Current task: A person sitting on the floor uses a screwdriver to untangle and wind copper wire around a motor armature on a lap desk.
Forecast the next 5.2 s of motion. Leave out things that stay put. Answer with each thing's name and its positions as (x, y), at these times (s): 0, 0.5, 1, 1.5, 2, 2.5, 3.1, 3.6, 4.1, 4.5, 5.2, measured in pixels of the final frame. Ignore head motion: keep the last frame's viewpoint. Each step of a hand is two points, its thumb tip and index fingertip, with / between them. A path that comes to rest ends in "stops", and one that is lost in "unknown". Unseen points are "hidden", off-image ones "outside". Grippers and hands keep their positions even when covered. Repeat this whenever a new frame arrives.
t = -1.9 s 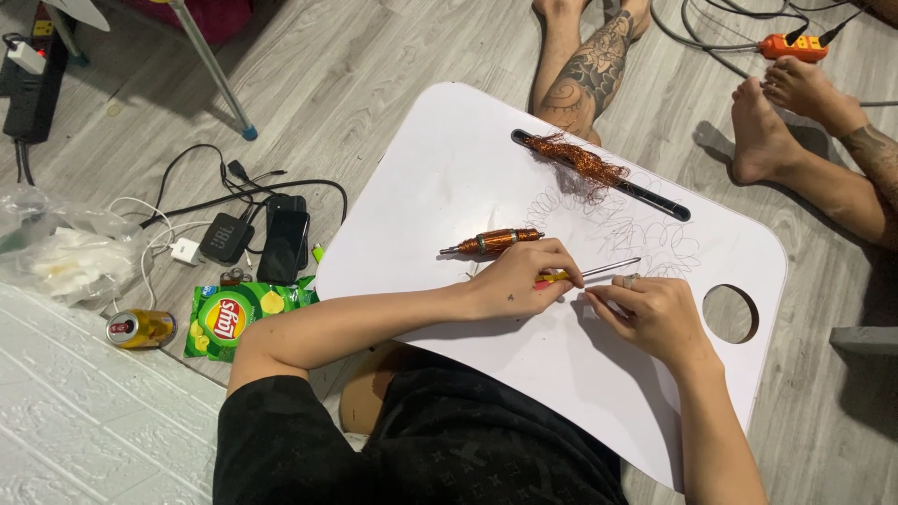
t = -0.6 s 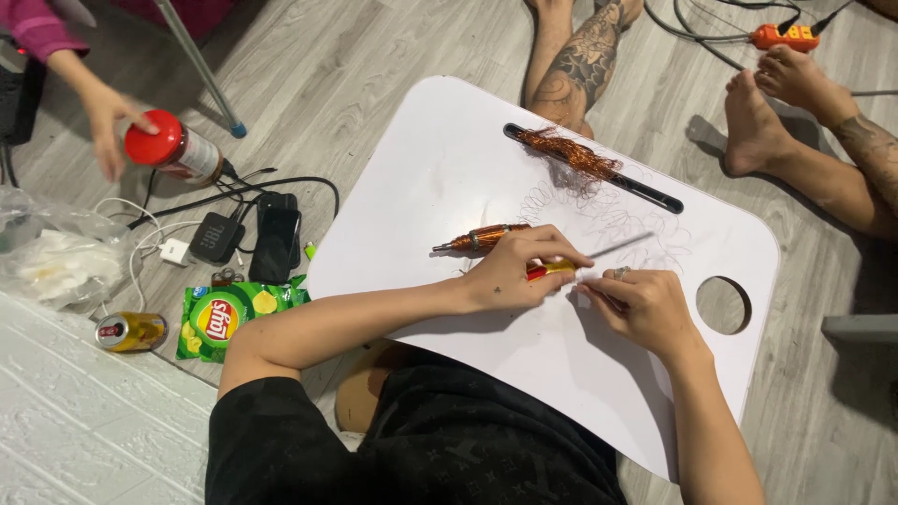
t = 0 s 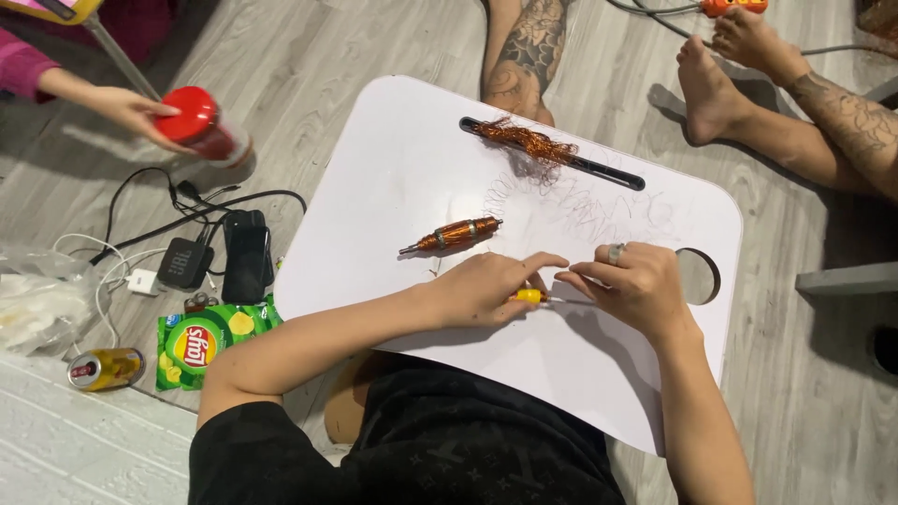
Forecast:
yellow and red screwdriver: (533, 296) (515, 267) stops
clear plastic snack jar: (215, 137) (215, 137) (235, 180) (220, 217) (587, 419) (551, 421) (573, 346) (552, 350) (563, 359) (564, 356) (555, 440)
red jar lid: (185, 114) (185, 114) (208, 163) (147, 209) (563, 416) (557, 396) (522, 316) (523, 348) (534, 355) (528, 350) (510, 427)
left hand: (529, 305)/(560, 264) (517, 287)/(531, 268) (258, 192)/(208, 147) (208, 244)/(151, 147) (546, 487)/(580, 383) (537, 445)/(558, 351) (521, 361)/(528, 288) (549, 399)/(532, 333) (561, 402)/(544, 352) (557, 401)/(534, 342) (520, 463)/(518, 436)
right hand: (570, 264)/(582, 274) (548, 279)/(551, 254) (568, 265)/(569, 272) (530, 368)/(534, 368) (527, 478)/(557, 347) (517, 463)/(546, 352) (589, 418)/(626, 308) (563, 339)/(570, 324) (579, 344)/(584, 337) (593, 344)/(594, 337) outside

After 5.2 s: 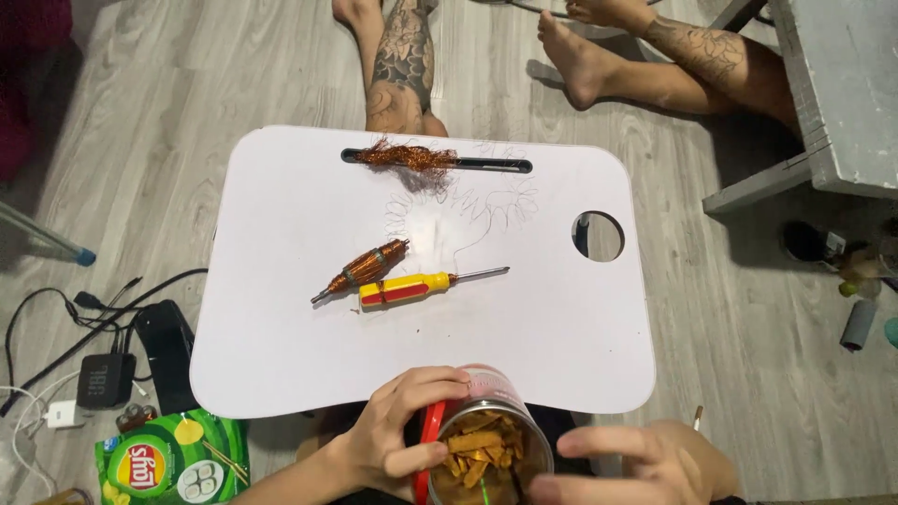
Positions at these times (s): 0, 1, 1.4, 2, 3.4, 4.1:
clear plastic snack jar: (487, 442) (479, 367) (469, 363) (494, 418) (258, 385) (34, 335)
red jar lid: (428, 449) (421, 370) (433, 378) (459, 448) (159, 413) outside
left hand: (464, 473)/(449, 451) (478, 458)/(454, 342) (490, 405)/(461, 319) (468, 481)/(518, 466) (233, 452)/(162, 327) (25, 333)/outside
right hand: outside (476, 420)/(511, 285) (456, 379)/(481, 355) (530, 497)/(449, 314) (680, 318)/(748, 225) (571, 260)/(570, 251)

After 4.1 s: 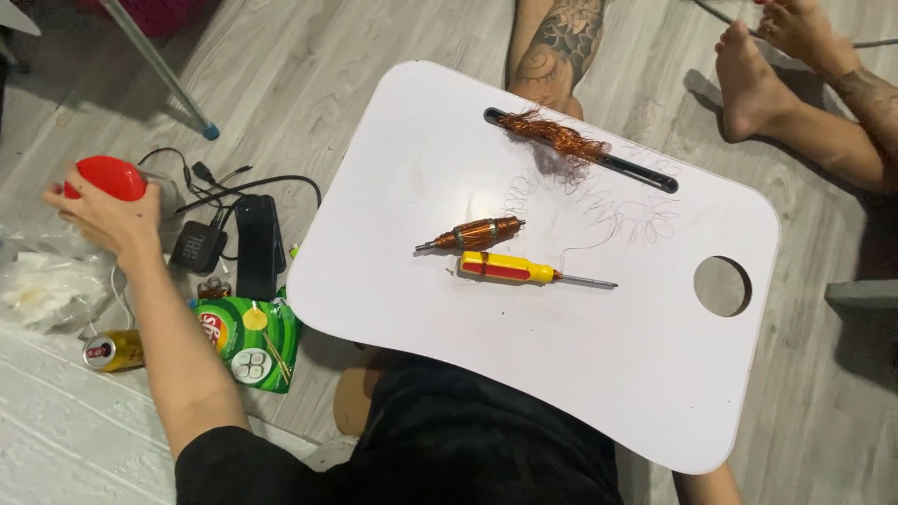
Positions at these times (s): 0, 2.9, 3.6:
clear plastic snack jar: (152, 194) (234, 147) (234, 97)
red jar lid: (105, 181) (206, 127) (207, 68)
left hand: (148, 189)/(74, 167) (544, 306)/(574, 280) (253, 131)/(238, 93)
right hand: (654, 291)/(655, 282) outside (706, 371)/(701, 364)

